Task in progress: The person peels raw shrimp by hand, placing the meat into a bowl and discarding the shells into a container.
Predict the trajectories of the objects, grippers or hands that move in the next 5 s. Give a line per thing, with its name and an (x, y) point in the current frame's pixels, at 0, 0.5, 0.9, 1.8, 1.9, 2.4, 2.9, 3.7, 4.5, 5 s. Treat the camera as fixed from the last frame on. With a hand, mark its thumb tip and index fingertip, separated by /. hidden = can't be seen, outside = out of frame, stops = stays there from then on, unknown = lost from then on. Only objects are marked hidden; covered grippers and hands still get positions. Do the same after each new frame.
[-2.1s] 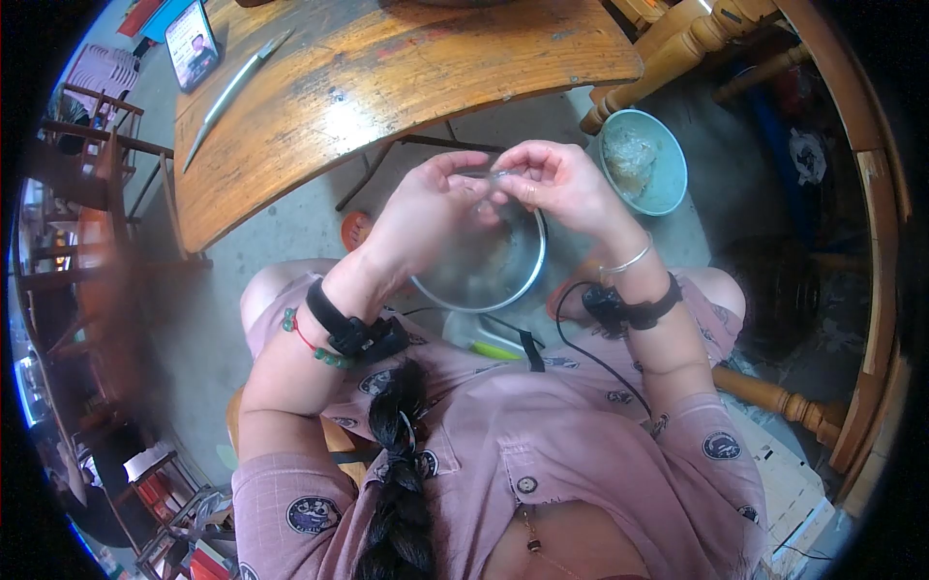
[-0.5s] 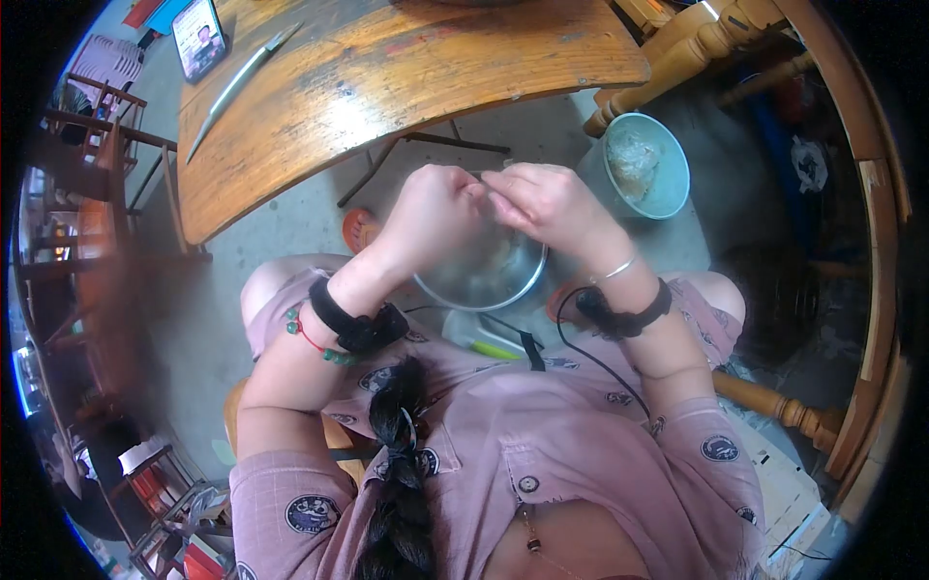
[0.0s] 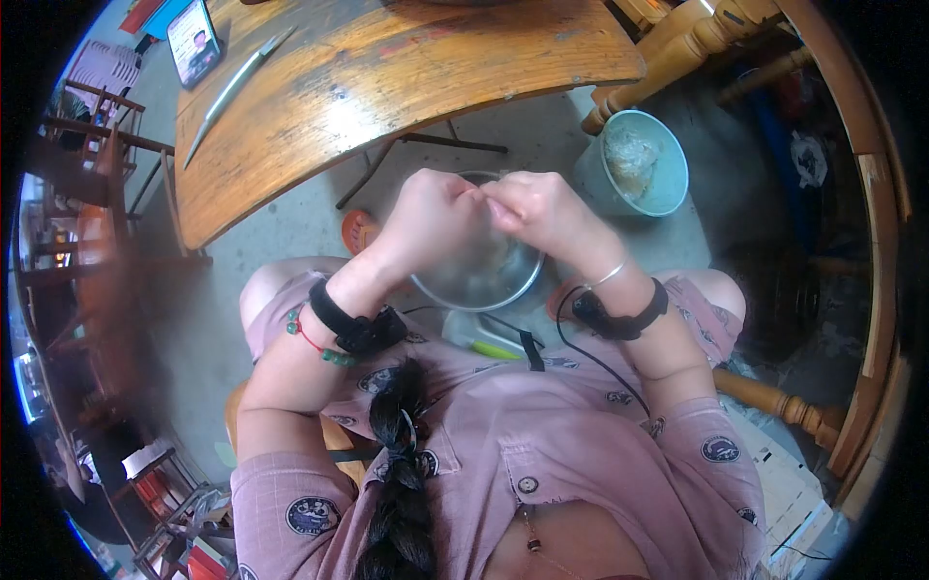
raw gray shrimp: (485, 192) (497, 207) (503, 211) (503, 164) (502, 164) (508, 169) (509, 205) hidden hidden hidden
left hand: (479, 191)/(477, 203) (486, 181)/(489, 198) (491, 188)/(490, 201) (485, 168)/(490, 174) (487, 169)/(492, 178) (484, 173)/(498, 187) (492, 201)/(498, 216) (483, 248)/(491, 247) (492, 256)/(498, 251) (497, 260)/(502, 252)
right hand: (495, 206)/(495, 196) (506, 183)/(493, 176) (506, 190)/(499, 192) (504, 166)/(493, 156) (504, 167)/(493, 157) (506, 174)/(497, 161) (554, 154)/(545, 143) (664, 143)/(671, 156) (666, 149)/(675, 150) (638, 163)/(660, 148)

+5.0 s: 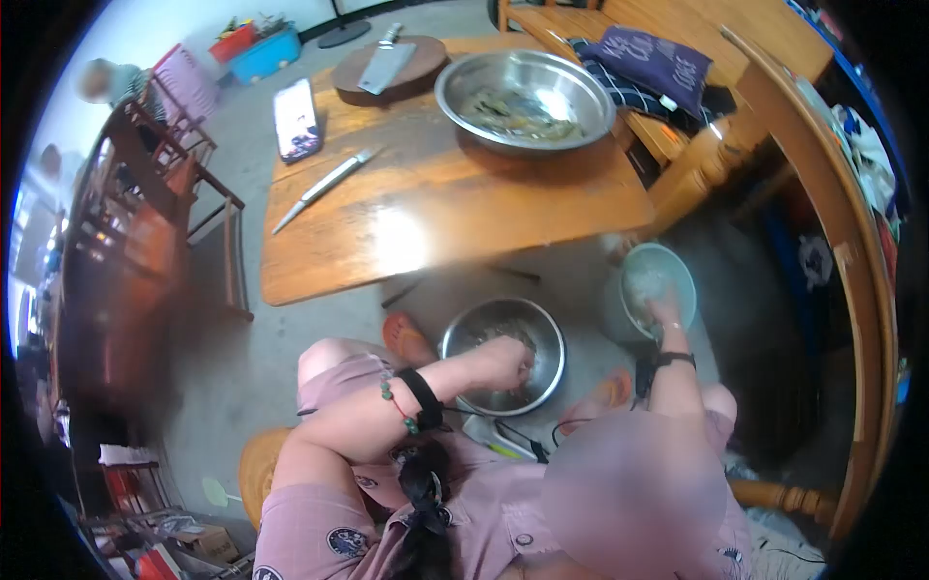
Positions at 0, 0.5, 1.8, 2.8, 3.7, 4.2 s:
raw gray shrimp: hidden hidden hidden (548, 234) (532, 312) (535, 326)
left hand: (522, 370)/(526, 364) (524, 367)/(523, 365) (523, 356)/(533, 351) (545, 317)/(563, 331) (522, 324)/(527, 316) (518, 323)/(521, 298)
right hand: (652, 292)/(673, 276) (658, 293)/(685, 262) (514, 121)/(494, 112) (566, 235)/(561, 212) (560, 319)/(554, 306) (543, 338)/(540, 318)

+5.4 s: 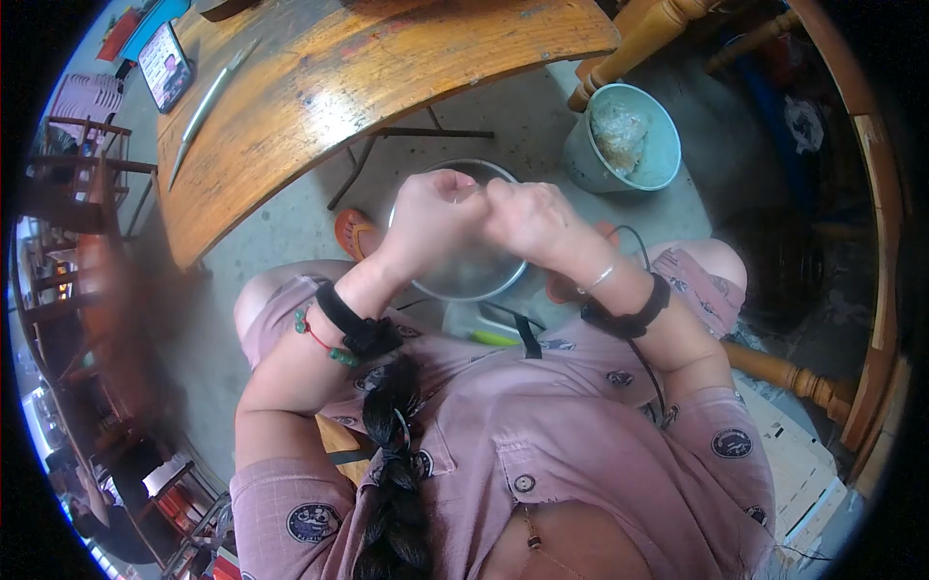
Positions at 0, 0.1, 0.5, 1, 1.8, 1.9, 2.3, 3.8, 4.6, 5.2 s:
raw gray shrimp: (480, 193) (482, 192) (479, 179) hidden hidden hidden (526, 219) (477, 192) (486, 192) (489, 195)
left hand: (480, 192)/(476, 190) (484, 194)/(478, 190) (482, 181)/(480, 183) (477, 198)/(472, 194) (486, 208)/(479, 190) (483, 211)/(485, 194) (494, 204)/(491, 187) (474, 193)/(478, 198) (476, 186)/(480, 182) (481, 188)/(480, 185)
right hand: (485, 218)/(500, 202) (486, 216)/(504, 203) (499, 204)/(514, 196) (492, 213)/(500, 202) (497, 207)/(508, 224) (498, 204)/(511, 229) (513, 207)/(541, 231) (486, 211)/(485, 188) (502, 191)/(493, 176) (500, 190)/(494, 183)

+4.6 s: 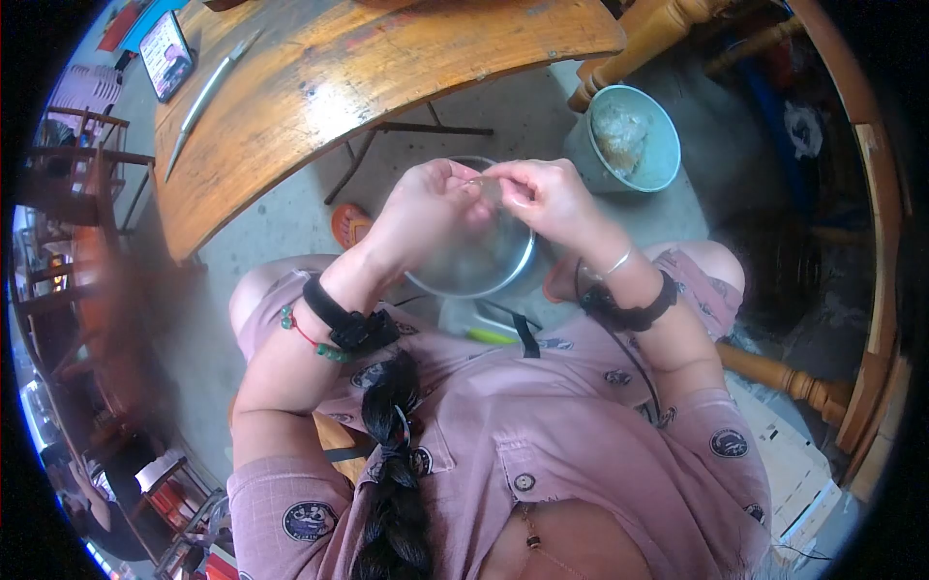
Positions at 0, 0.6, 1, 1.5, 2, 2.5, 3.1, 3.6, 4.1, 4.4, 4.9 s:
raw gray shrimp: (488, 188) (491, 191) (497, 186) (499, 177) (496, 152) (493, 154) (497, 166) (490, 167) (498, 175) (500, 193) (502, 192)
left hand: (478, 182)/(482, 179) (483, 184)/(483, 181) (484, 183)/(494, 167) (477, 171)/(487, 152) (480, 163)/(483, 137) (478, 162)/(475, 145) (484, 166)/(488, 167) (479, 163)/(488, 175) (493, 169)/(498, 195) (489, 189)/(491, 210) (497, 188)/(500, 209)
right hand: (505, 188)/(496, 173) (502, 187)/(496, 180) (506, 175)/(496, 168) (509, 166)/(490, 161) (497, 165)/(484, 147) (499, 164)/(491, 141) (501, 171)/(487, 153) (498, 175)/(482, 157) (510, 178)/(489, 163) (515, 195)/(500, 178) (519, 196)/(496, 183)

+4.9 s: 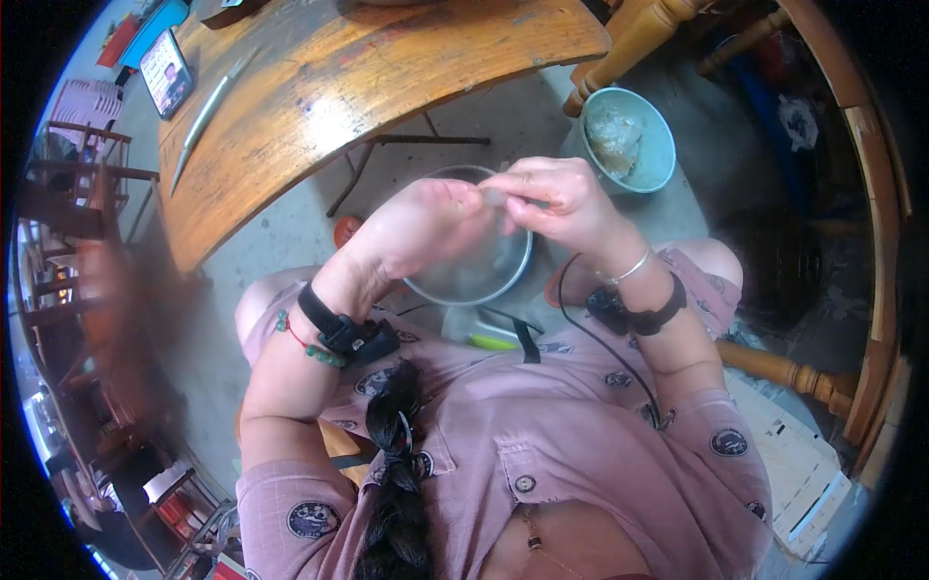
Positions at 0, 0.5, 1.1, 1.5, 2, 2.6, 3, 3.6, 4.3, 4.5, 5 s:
raw gray shrimp: (493, 199) (487, 202) (478, 198) (476, 195) (469, 198) (477, 200) (477, 198) (479, 195) (484, 192) (482, 190) (486, 200)
left hand: (488, 195)/(493, 215) (478, 202)/(480, 221) (461, 188)/(466, 201) (462, 199)/(458, 217) (468, 201)/(468, 219) (471, 194)/(474, 213) (471, 192)/(469, 216) (473, 190)/(474, 210) (473, 186)/(484, 203) (473, 184)/(482, 202) (479, 193)/(487, 208)
right hand: (509, 202)/(486, 190) (541, 143)/(525, 133) (643, 113)/(649, 98) (501, 186)/(489, 160) (483, 210)/(476, 191) (488, 196)/(472, 176) (493, 199)/(476, 178) (497, 197)/(480, 174) (500, 185)/(485, 168) (496, 193)/(482, 176) (497, 192)/(489, 184)

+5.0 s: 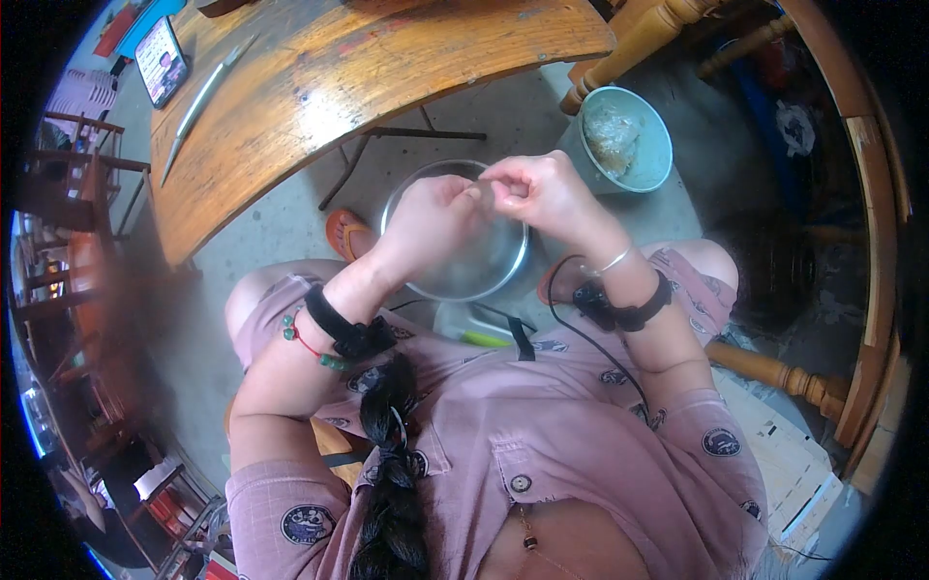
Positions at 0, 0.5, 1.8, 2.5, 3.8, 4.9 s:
raw gray shrimp: (485, 196) (493, 196) (495, 189) (498, 189) (470, 170) (473, 190)
left hand: (478, 189)/(485, 203) (481, 185)/(489, 202) (470, 181)/(483, 160) (479, 188)/(483, 167) (452, 175)/(459, 185) (479, 193)/(477, 221)
right hand: (497, 188)/(489, 180) (501, 177)/(495, 175) (488, 189)/(473, 186) (493, 182)/(483, 185) (587, 114)/(584, 96) (494, 206)/(483, 193)

